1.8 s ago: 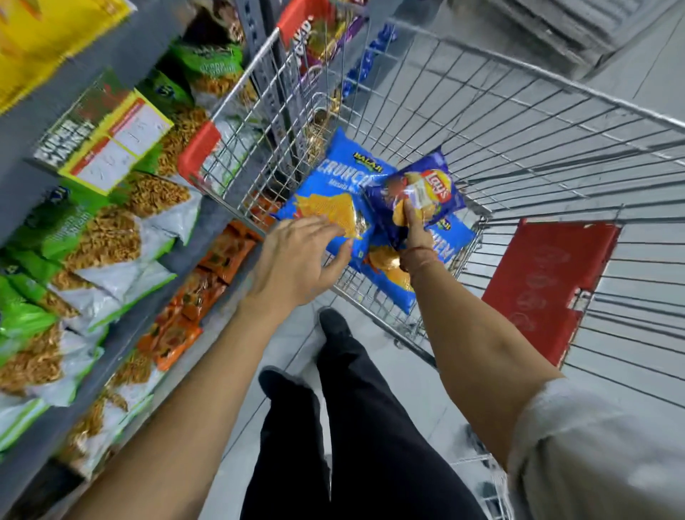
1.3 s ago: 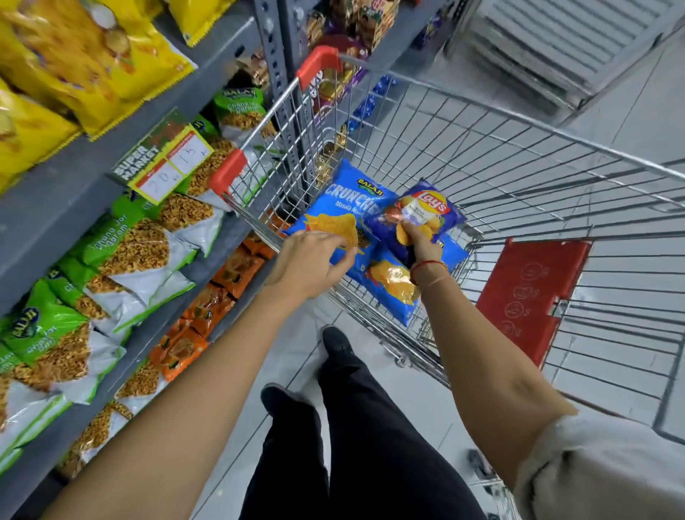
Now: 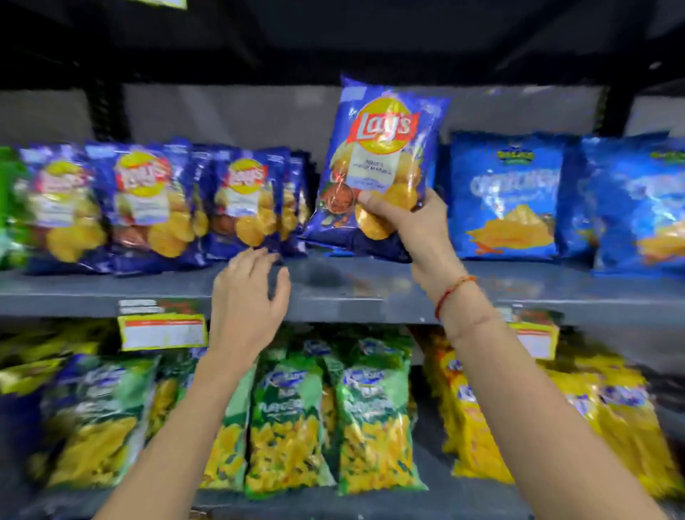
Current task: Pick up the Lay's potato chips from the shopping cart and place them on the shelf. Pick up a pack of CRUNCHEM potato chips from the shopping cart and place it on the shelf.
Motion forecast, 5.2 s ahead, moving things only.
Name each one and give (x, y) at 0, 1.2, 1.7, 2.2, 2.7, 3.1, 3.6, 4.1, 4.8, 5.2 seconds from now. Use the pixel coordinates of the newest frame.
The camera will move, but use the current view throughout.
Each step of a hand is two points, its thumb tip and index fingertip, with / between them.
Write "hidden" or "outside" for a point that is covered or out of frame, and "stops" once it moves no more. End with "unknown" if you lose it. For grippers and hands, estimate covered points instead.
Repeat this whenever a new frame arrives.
dark blue Lay's chips bag: (375, 172) (267, 215) stops
blue Crunchem chips bag: outside outside outside outside outside outside outside outside outside (613, 177)
left hand: (283, 271)/(272, 263) (265, 288)/(257, 286) (443, 333)/(440, 328) outside outside outside outside outside outside (579, 172)/(547, 164)
right hand: (360, 203)/(375, 187) (293, 222)/(318, 219) (536, 303)/(550, 298) outside outside outside outside outside outside (631, 167)/(643, 160)

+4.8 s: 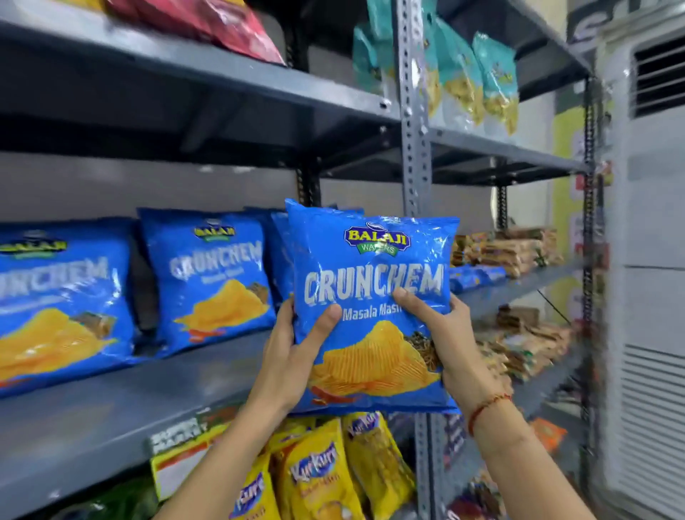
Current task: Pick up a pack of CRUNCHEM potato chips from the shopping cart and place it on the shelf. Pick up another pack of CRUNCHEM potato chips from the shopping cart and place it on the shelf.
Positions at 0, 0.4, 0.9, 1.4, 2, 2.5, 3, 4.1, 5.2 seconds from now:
blue Crunchem chips bag: (371, 309) (255, 260) (224, 284) stops
blue Crunchem chips bag: outside outside outside outside outside outside outside (507, 487) (51, 274)
left hand: (343, 310)/(327, 291) (225, 257)/(212, 247) (215, 294)/(179, 285) (294, 329)/(278, 301) outside outside outside outside/(465, 504) (17, 351)/outside
right hand: (396, 299)/(398, 287) (274, 247)/(283, 239) (234, 264)/(268, 257) (339, 297)/(347, 290) outside outside outside (519, 515)/(534, 502) (50, 284)/(106, 268)

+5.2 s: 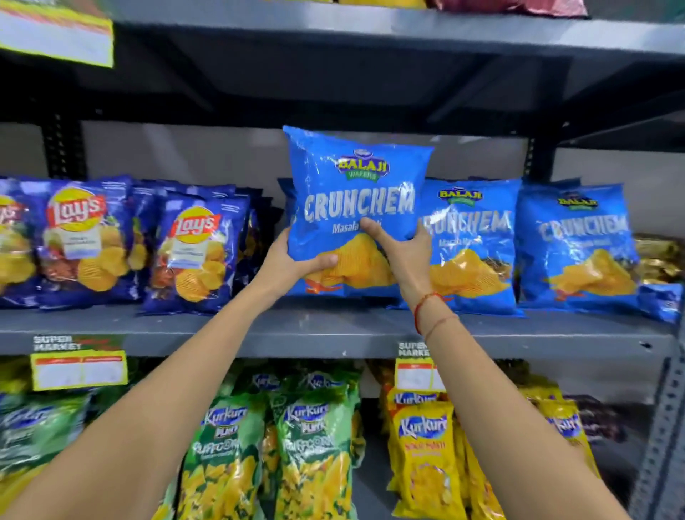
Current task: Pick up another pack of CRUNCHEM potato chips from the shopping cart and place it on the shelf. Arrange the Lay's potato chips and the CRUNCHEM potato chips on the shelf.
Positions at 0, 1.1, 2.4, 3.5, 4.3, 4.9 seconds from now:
dark blue Lay's chips bag: (193, 252) (193, 252) (183, 242) (177, 247) stops
blue Crunchem chips bag: (356, 214) (335, 243) (335, 243) (330, 244) (331, 237) (331, 236)
left hand: (336, 260)/(315, 230) (236, 289)/(227, 268) (154, 320)/(136, 334) (301, 221)/(286, 236) (319, 245)/(294, 231) (432, 239)/(409, 218)
right hand: (361, 221)/(383, 216) (269, 212)/(302, 201) (156, 269)/(218, 256) (355, 234)/(382, 236) (342, 227)/(375, 221) (470, 218)/(513, 211)

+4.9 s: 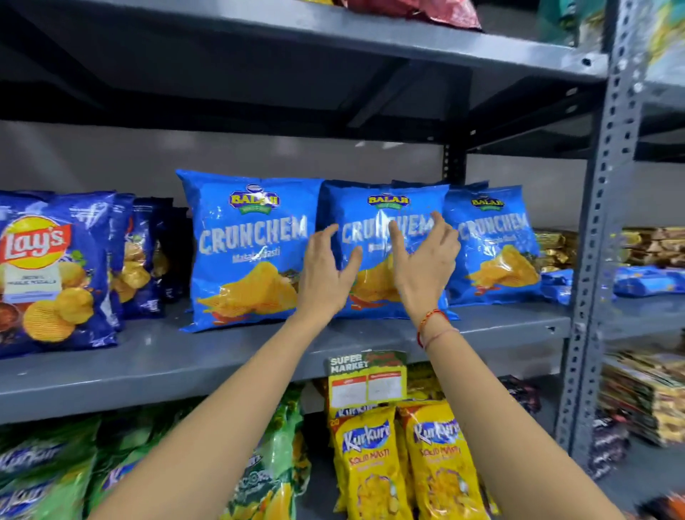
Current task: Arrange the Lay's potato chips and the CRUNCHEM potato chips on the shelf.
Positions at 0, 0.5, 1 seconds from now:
left hand: (359, 246)/(335, 224) (369, 249)/(334, 264) (372, 253)/(336, 256)
right hand: (394, 222)/(433, 213) (413, 235)/(444, 250) (413, 238)/(426, 242)

